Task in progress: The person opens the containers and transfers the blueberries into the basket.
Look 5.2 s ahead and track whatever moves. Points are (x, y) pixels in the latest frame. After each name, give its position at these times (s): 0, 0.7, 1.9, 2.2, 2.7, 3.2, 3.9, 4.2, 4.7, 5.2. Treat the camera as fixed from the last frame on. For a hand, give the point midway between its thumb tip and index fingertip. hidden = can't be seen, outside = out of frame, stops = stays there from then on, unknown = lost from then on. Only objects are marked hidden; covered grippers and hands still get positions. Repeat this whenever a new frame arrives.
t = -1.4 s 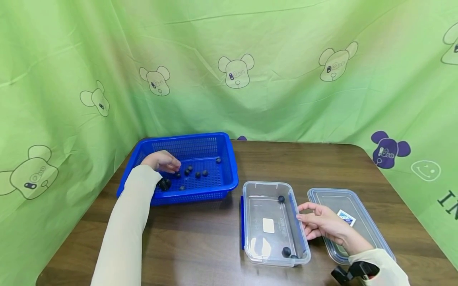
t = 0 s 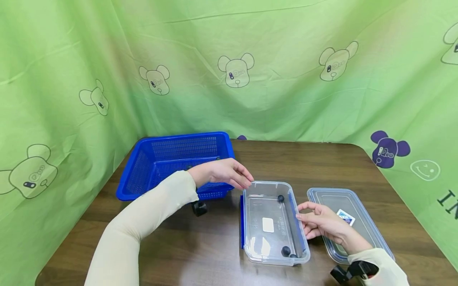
dark blueberry: (286, 251) (286, 251) (286, 246) (286, 244) (278, 216) (247, 177) (194, 161) (189, 162) (183, 173) (191, 178)
left hand: (262, 184) (293, 230) (299, 254) (299, 243) (291, 214) (259, 177) (206, 161) (200, 160) (195, 171) (196, 172)

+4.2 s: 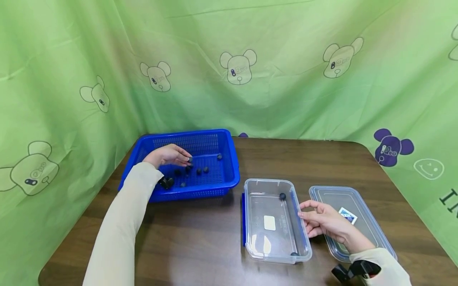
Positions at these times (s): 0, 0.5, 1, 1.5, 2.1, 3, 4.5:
dark blueberry: (190, 160) (185, 171) (193, 177) stops
left hand: (201, 158) (197, 169) (197, 170) (212, 151) (258, 168) (302, 239) (306, 240)

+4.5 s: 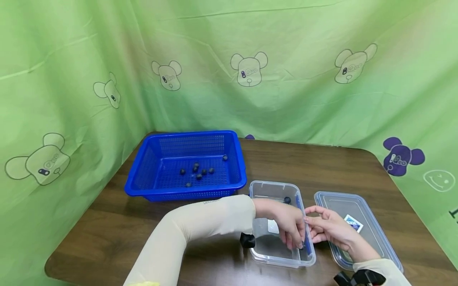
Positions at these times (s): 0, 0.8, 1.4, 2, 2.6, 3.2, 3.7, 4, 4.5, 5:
dark blueberry: hidden (279, 196) (231, 160) (197, 165) (196, 173) stops
left hand: (311, 245) (289, 197) (242, 162) (210, 164) (204, 173) (215, 153) (252, 160) (273, 174) (290, 190) (298, 201)

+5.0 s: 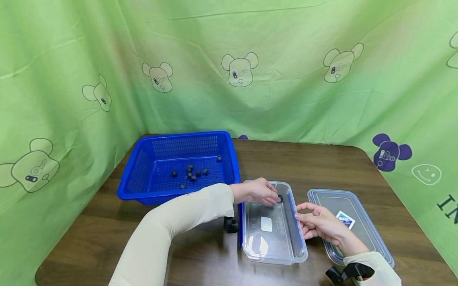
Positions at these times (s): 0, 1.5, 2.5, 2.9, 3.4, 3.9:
dark blueberry: (280, 198) (284, 204) (266, 172) (239, 160) (209, 151) hidden
left hand: (291, 199) (298, 204) (278, 173) (250, 159) (221, 150) unknown

